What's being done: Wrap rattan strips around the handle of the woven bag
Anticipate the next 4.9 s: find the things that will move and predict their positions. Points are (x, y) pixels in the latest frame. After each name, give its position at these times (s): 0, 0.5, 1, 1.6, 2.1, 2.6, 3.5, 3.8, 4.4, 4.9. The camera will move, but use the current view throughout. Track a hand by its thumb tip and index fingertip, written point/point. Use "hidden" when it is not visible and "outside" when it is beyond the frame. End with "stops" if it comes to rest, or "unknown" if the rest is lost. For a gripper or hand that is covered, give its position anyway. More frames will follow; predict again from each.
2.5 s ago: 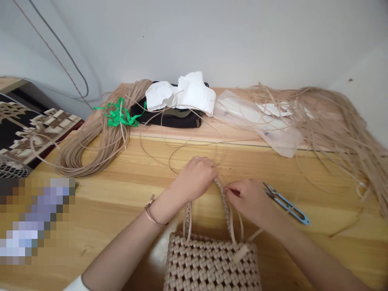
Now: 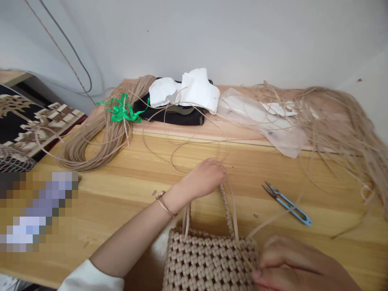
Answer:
long rattan strip: (272, 220) (272, 220) (272, 220) (272, 220) (272, 220) (272, 220) (272, 220) (272, 220) (269, 198) (280, 179)
rattan strip with curled end: (237, 233) (234, 229) (230, 223) (227, 217) (228, 217) (228, 214) stops
left hand: (223, 180)/(220, 185) (216, 178)/(215, 185) (216, 178)/(212, 183) (210, 173)/(206, 179) (211, 171)/(208, 176) (213, 167)/(211, 170) stops

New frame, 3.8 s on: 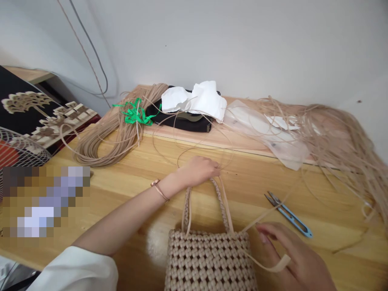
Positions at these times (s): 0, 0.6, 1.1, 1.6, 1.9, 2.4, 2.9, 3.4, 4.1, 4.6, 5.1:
woven rattan bag: (210, 259) (209, 257) (209, 259) (211, 259) (211, 258) (210, 257) (212, 254) (210, 246) stops
long rattan strip: (270, 211) (270, 207) (282, 189) (275, 182) (282, 193) (290, 199) (253, 199) (303, 161) (335, 112) (295, 99) (263, 110)
right hand: (261, 235)/(252, 229) (250, 227)/(238, 226) (243, 231)/(239, 236) (241, 229)/(237, 236) (241, 224)/(234, 233) (239, 217)/(236, 221) (263, 190)/(257, 196) (329, 140)/(323, 138) (370, 74)/(378, 65) (313, 80)/(333, 63) (252, 113)/(262, 111)

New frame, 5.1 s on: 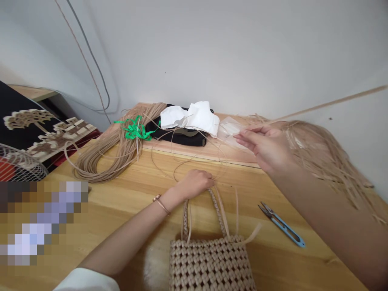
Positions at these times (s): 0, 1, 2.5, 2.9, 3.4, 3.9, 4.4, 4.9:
long rattan strip: (249, 129) (200, 127) (219, 198) (220, 198) (215, 196) (215, 192) (216, 192) (218, 192)
left hand: (210, 185)/(209, 186) (215, 183)/(210, 186) (213, 186)/(209, 185) (211, 185)/(208, 185) (208, 184)/(205, 185) (204, 187)/(207, 174) (186, 243)/(178, 247) (193, 228)/(186, 234)
right hand: (240, 132)/(247, 131) (190, 131)/(195, 131) (227, 220)/(224, 228) (218, 223)/(220, 224) (217, 223)/(224, 232) (218, 217)/(229, 235) (220, 217)/(225, 236) (222, 218)/(222, 236)

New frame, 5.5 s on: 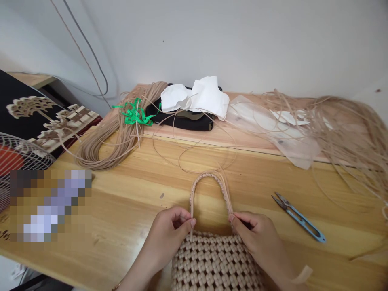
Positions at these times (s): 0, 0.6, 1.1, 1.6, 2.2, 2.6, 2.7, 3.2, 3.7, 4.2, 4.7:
woven rattan bag: (215, 260) (216, 261) (223, 267) (219, 271) (220, 275) stops
long rattan strip: (226, 183) (229, 184) (232, 187) (235, 188) (236, 189) (237, 191) (238, 191) (236, 190) (234, 190) (237, 190) (235, 182)
rattan strip with curled end: (232, 220) (234, 222) (237, 225) (242, 234) (244, 237) (242, 235) (242, 235) (242, 238) (241, 236) (241, 236) (247, 244)
left hand: (196, 219)/(192, 228) (194, 217)/(190, 220) (217, 217)/(218, 203) (246, 240)/(240, 247) (245, 242)/(238, 245) (242, 239)/(239, 243) (243, 240)/(240, 244) (243, 237)/(238, 245) (234, 231)/(232, 245) (232, 231)/(232, 242) (244, 231)/(241, 233)
right hand: (228, 213)/(239, 234) (231, 215)/(239, 237) (233, 214)/(239, 237) (236, 215)/(235, 229) (237, 215)/(233, 228) (239, 217)/(238, 232) (243, 220)/(242, 237) (244, 230)/(238, 243) (241, 229)/(237, 244) (241, 228)/(237, 238) (241, 229)/(238, 238)

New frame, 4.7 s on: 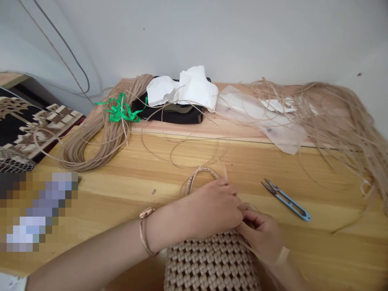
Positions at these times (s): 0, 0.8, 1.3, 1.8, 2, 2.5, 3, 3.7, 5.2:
woven rattan bag: (211, 260) (210, 254) (211, 252) (211, 251) (211, 250) (211, 249) (210, 248) (212, 245) (213, 247)
long rattan strip: (225, 172) (224, 199) (215, 182) (226, 178) (229, 178) (233, 178) (234, 178) (233, 180) (230, 173)
rattan strip with curled end: (238, 230) (232, 220) (232, 220) (234, 221) (235, 221) (237, 220) (238, 220) stops
left hand: (234, 218)/(231, 220) (225, 196)/(223, 197) (208, 167)/(208, 174) (218, 166)/(221, 171) (221, 166)/(225, 171) (223, 166)/(232, 168) (223, 167)/(226, 176) (222, 167)/(229, 174) (204, 170)/(209, 177)
right hand: (232, 216)/(229, 224) (230, 216)/(229, 227) (231, 217)/(231, 228) (234, 217)/(234, 229) (235, 217)/(234, 228) (237, 217)/(237, 230) (237, 219)/(239, 230) (228, 168)/(230, 181) (229, 170)/(234, 183)

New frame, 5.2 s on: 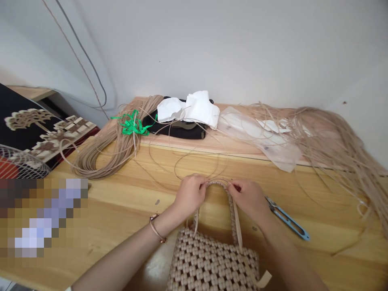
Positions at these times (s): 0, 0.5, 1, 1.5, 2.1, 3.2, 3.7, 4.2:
woven rattan bag: (213, 262) (214, 259) (215, 252) (216, 251) (218, 255) (219, 254) (215, 255) (213, 256)
long rattan strip: (230, 188) (231, 188) (228, 184) (222, 181) (216, 179) stops
left hand: (206, 183)/(211, 190) (206, 183)/(211, 189) (205, 184)/(211, 188) (202, 194)/(207, 202) (197, 217)/(199, 232) (196, 220)/(200, 233) (197, 219)/(202, 235) unknown
right hand: (230, 185)/(234, 197) (230, 185)/(237, 196) (217, 182)/(214, 183) (219, 180)/(222, 189) (218, 178)/(221, 187) (212, 180)/(221, 187) stops

